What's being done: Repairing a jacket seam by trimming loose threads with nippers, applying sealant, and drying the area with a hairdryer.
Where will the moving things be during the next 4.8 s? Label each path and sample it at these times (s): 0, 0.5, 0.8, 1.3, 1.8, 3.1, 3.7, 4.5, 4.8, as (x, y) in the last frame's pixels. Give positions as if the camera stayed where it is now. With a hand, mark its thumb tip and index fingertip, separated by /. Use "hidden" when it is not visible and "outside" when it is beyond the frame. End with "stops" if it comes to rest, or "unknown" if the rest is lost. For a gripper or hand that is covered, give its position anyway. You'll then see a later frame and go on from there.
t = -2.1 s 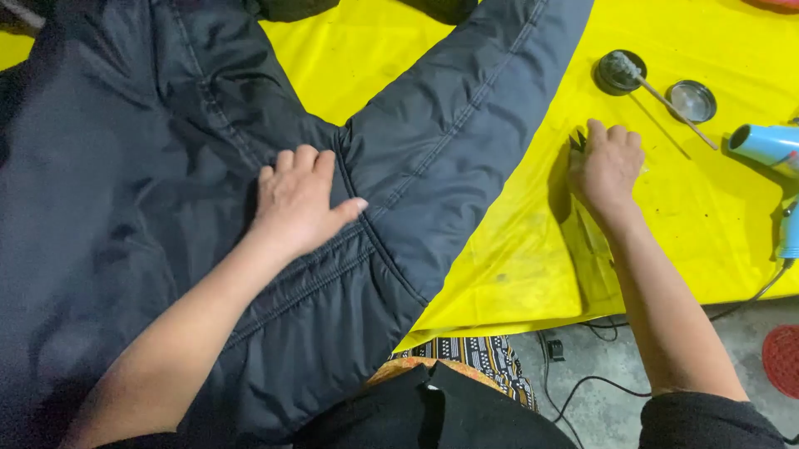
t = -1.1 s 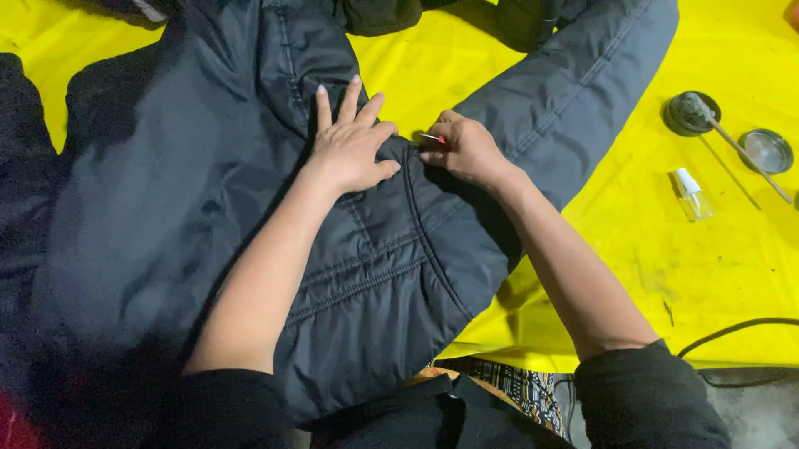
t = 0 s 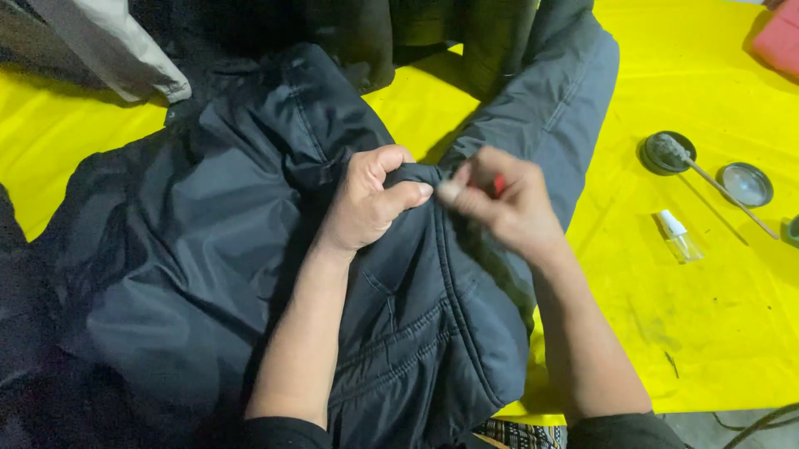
red thread nippers: (498, 185) (492, 185) (486, 193) (468, 204) (463, 218) (478, 219) (487, 211) (476, 236) (570, 217)
left hand: (428, 192)/(413, 193) (429, 187)/(410, 196) (432, 186)/(408, 202) (423, 176)/(398, 196) (422, 165)/(398, 200) (426, 169)/(407, 205) (429, 168)/(404, 204) stops
right hand: (440, 193)/(453, 184) (451, 194)/(455, 198) (443, 201)/(448, 202) (446, 215)/(429, 183) (441, 233)/(447, 198) (440, 201)/(446, 216) (444, 211)/(448, 219) (440, 223)/(446, 224) (520, 210)/(527, 211)

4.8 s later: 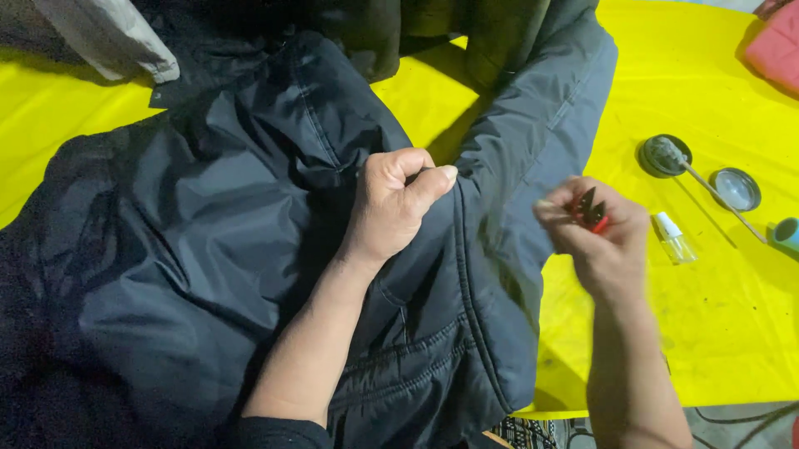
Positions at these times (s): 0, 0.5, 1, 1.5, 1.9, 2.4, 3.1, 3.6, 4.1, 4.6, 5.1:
red thread nippers: (591, 220) (497, 248) (488, 242) (511, 221) (483, 222) (519, 230) (488, 232) (617, 233) (514, 249) (503, 250) (480, 275)
left hand: (457, 171)/(430, 208) (459, 171)/(428, 208) (456, 170)/(427, 204) (457, 172)/(428, 206) (459, 166)/(429, 210) (458, 168)/(429, 212) (460, 170)/(431, 213) (450, 165)/(432, 202) (459, 183)/(426, 163) (459, 228)/(427, 240) (447, 214)/(432, 250)
right hand: (539, 211)/(546, 212) (467, 233)/(466, 231) (461, 228)/(464, 230) (491, 233)/(485, 195) (467, 226)/(467, 191) (467, 222)/(478, 196) (472, 212)/(467, 221) (595, 265)/(597, 253) (470, 252)/(475, 251) (459, 248)/(462, 248) (450, 254)/(448, 251)

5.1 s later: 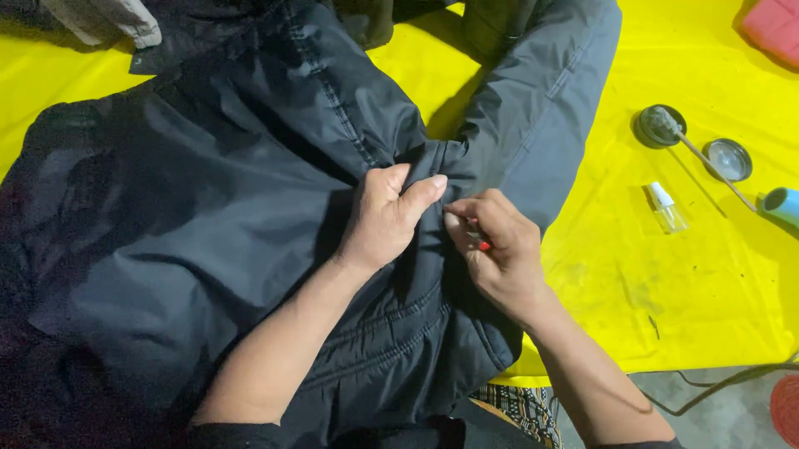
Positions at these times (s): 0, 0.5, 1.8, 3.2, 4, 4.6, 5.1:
red thread nippers: (478, 237) (533, 221) (469, 230) (493, 223) (515, 190) (508, 199) (485, 218)
left hand: (445, 175)/(430, 213) (440, 173)/(425, 213) (438, 173)/(424, 213) (440, 147)/(419, 189) (461, 162)/(467, 184) (455, 159)/(463, 183) (449, 168)/(457, 188)
right hand: (448, 217)/(445, 214) (505, 201)/(507, 210) (443, 224)/(450, 221) (448, 228)/(459, 219) (468, 191)/(470, 187) (483, 212)/(499, 153) (464, 222)/(467, 186)

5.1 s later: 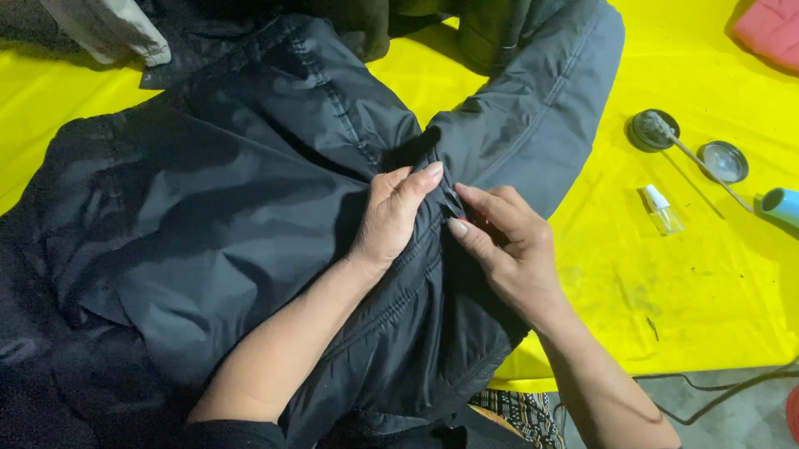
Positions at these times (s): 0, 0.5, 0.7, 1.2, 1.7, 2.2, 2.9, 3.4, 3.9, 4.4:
red thread nippers: (474, 218) (490, 209) (495, 221) (490, 215) (526, 229) (516, 215) (506, 217) (467, 239) (467, 235) (486, 241)
left hand: (439, 172)/(448, 191) (444, 175)/(453, 198) (439, 178)/(447, 199) (444, 178)/(445, 210) (446, 175)/(440, 213) (469, 232)/(448, 235) (458, 197)/(460, 201) (449, 189)/(438, 218) (442, 193)/(452, 210) (449, 194)/(455, 213)
right hand: (455, 222)/(457, 189) (469, 207)/(464, 188) (455, 213)/(469, 200) (461, 198)/(471, 208) (485, 231)/(486, 221) (481, 216)/(481, 213) (470, 229)/(480, 185) (461, 253)/(467, 225) (464, 245)/(464, 215) (459, 230)/(463, 221)

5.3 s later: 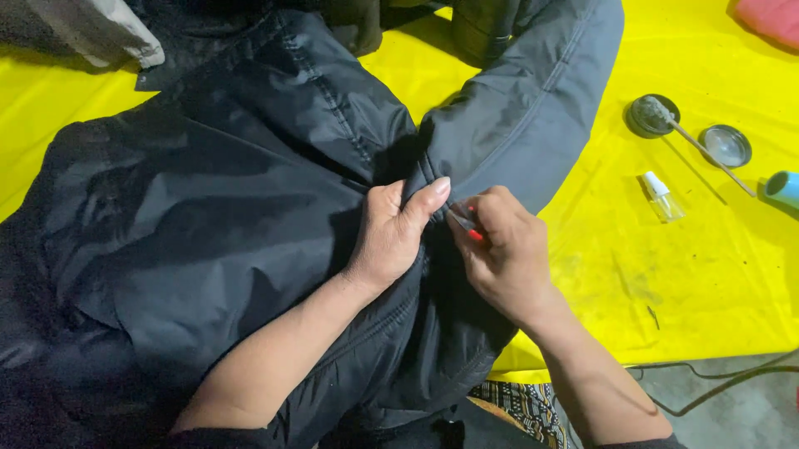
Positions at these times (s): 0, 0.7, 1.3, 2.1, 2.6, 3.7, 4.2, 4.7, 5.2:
dark padded jacket: (310, 220) (310, 224) (308, 226) (313, 226) (311, 225) (313, 232) (307, 240) stops
red thread nippers: (472, 228) (472, 229) (462, 224) (470, 234) (498, 224) (511, 204) (494, 199) (521, 208) (514, 215)
left hand: (440, 186)/(441, 218) (443, 172)/(440, 213) (437, 179)/(440, 210) (444, 175)/(442, 210) (446, 180)/(441, 219) (437, 190)/(374, 159) (456, 274)/(423, 272) (455, 269)/(418, 283) (430, 228)/(412, 250)
right hand: (459, 217)/(463, 223) (467, 237)/(455, 208) (457, 232)/(452, 196) (445, 226)/(451, 202) (456, 216)/(458, 217) (472, 203)/(478, 204) (461, 205)/(460, 204) (493, 187)/(479, 217) (481, 215)/(480, 212)

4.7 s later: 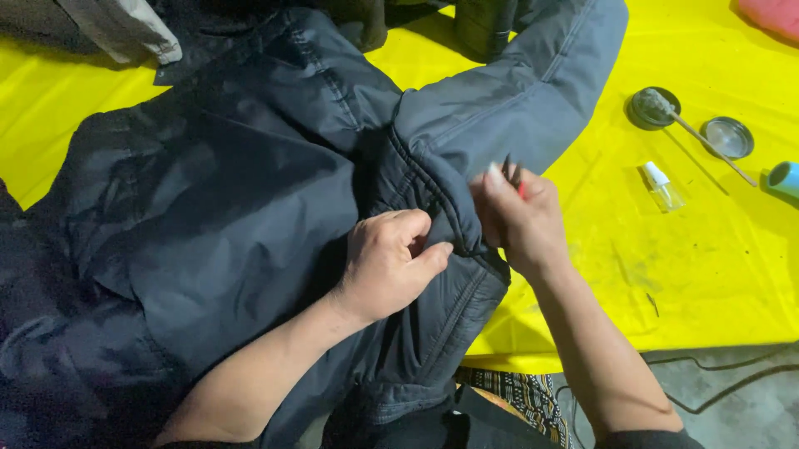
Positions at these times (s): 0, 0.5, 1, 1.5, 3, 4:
red thread nippers: (516, 188) (510, 197) (493, 185) (496, 183) (496, 190) (475, 223)
left hand: (451, 246)/(416, 259) (428, 208)/(411, 229) (426, 195)/(403, 220) (432, 196)/(406, 222) (462, 202)/(448, 229) (442, 189)/(450, 214)
right hand: (488, 168)/(476, 198) (478, 197)/(477, 194) (465, 192)/(465, 193) (466, 182)/(467, 189) (471, 190)/(471, 196) (473, 231)/(467, 194)

